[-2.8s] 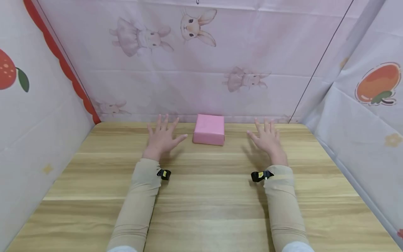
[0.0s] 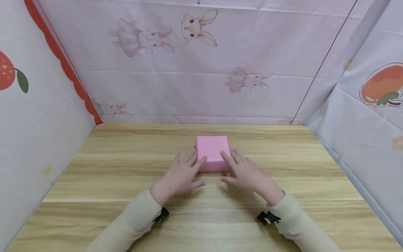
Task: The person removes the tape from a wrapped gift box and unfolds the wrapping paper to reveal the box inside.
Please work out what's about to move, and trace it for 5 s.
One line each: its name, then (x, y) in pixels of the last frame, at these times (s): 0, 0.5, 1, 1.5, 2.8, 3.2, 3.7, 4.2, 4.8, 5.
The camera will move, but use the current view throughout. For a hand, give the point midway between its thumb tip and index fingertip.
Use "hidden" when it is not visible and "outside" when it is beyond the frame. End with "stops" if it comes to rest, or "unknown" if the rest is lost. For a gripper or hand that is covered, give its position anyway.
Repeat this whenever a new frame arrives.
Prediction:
blue gift box wrapped in pink: (212, 153) (213, 155) (213, 155) (213, 155) (215, 154) (216, 148) (216, 143) (216, 142) (218, 143) (218, 146)
pink wrapping paper: (212, 153) (213, 155) (213, 155) (213, 155) (215, 154) (216, 148) (216, 143) (216, 142) (218, 143) (218, 146)
left hand: (203, 169) (202, 166) (198, 143) (191, 131) (200, 147) (199, 141) (198, 137) (197, 139) (196, 137) (195, 136)
right hand: (219, 164) (221, 162) (226, 140) (229, 134) (221, 148) (224, 140) (228, 135) (231, 136) (235, 135) (235, 136)

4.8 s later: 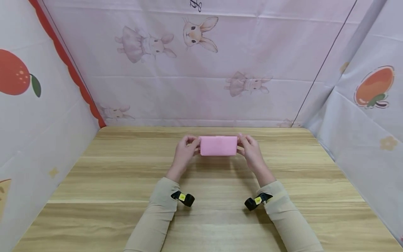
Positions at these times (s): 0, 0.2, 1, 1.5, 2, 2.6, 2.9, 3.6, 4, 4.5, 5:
blue gift box wrapped in pink: (219, 146) (218, 148) (220, 151) (219, 153) stops
pink wrapping paper: (219, 146) (218, 148) (220, 151) (219, 153) stops
left hand: (197, 139) (196, 139) (199, 141) (199, 145) (200, 149) (198, 146) (198, 144) (202, 149) stops
right hand: (235, 137) (234, 138) (233, 141) (232, 143) (232, 144) (236, 142) (236, 142) (229, 146) (231, 146) (232, 146) (236, 147)

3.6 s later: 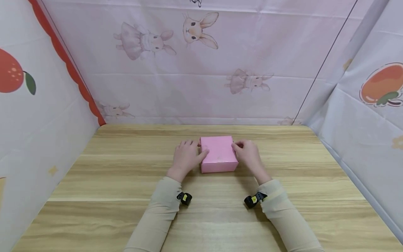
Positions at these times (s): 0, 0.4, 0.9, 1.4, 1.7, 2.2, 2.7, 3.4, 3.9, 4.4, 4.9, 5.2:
right hand: (229, 145) (231, 145) (232, 145) (236, 145) (239, 145) (240, 143) (242, 141) (242, 139) (242, 139) (240, 140) (235, 141) (230, 142)

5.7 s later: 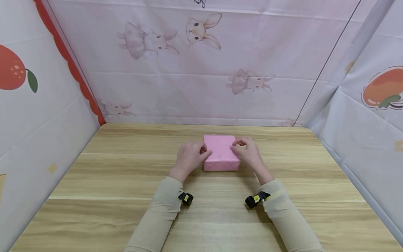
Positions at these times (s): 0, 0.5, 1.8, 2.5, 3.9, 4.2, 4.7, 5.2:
right hand: (230, 146) (230, 146) (237, 143) (240, 147) (241, 145) (241, 144) (240, 144) (236, 142)

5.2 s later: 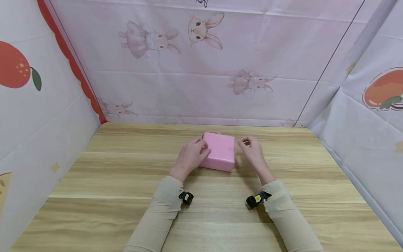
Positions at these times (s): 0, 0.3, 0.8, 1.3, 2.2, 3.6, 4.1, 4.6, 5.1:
left hand: (206, 149) (206, 149) (207, 150) (207, 151) (207, 150) (207, 151) (206, 145) (206, 136) (206, 135)
right hand: (237, 142) (230, 144) (228, 147) (229, 146) (237, 145) (242, 143) (236, 139) (225, 135) (225, 135)

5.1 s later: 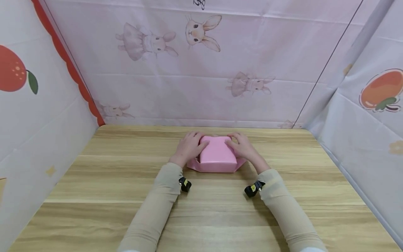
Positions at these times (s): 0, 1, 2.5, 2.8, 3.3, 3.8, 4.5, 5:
pink wrapping paper: (217, 155) (219, 164) (220, 188) stops
left hand: (204, 137) (204, 151) (213, 203) (211, 201) unknown
right hand: (223, 137) (236, 150) (224, 198) (224, 196) (242, 198) (243, 197) (234, 178) (236, 161)

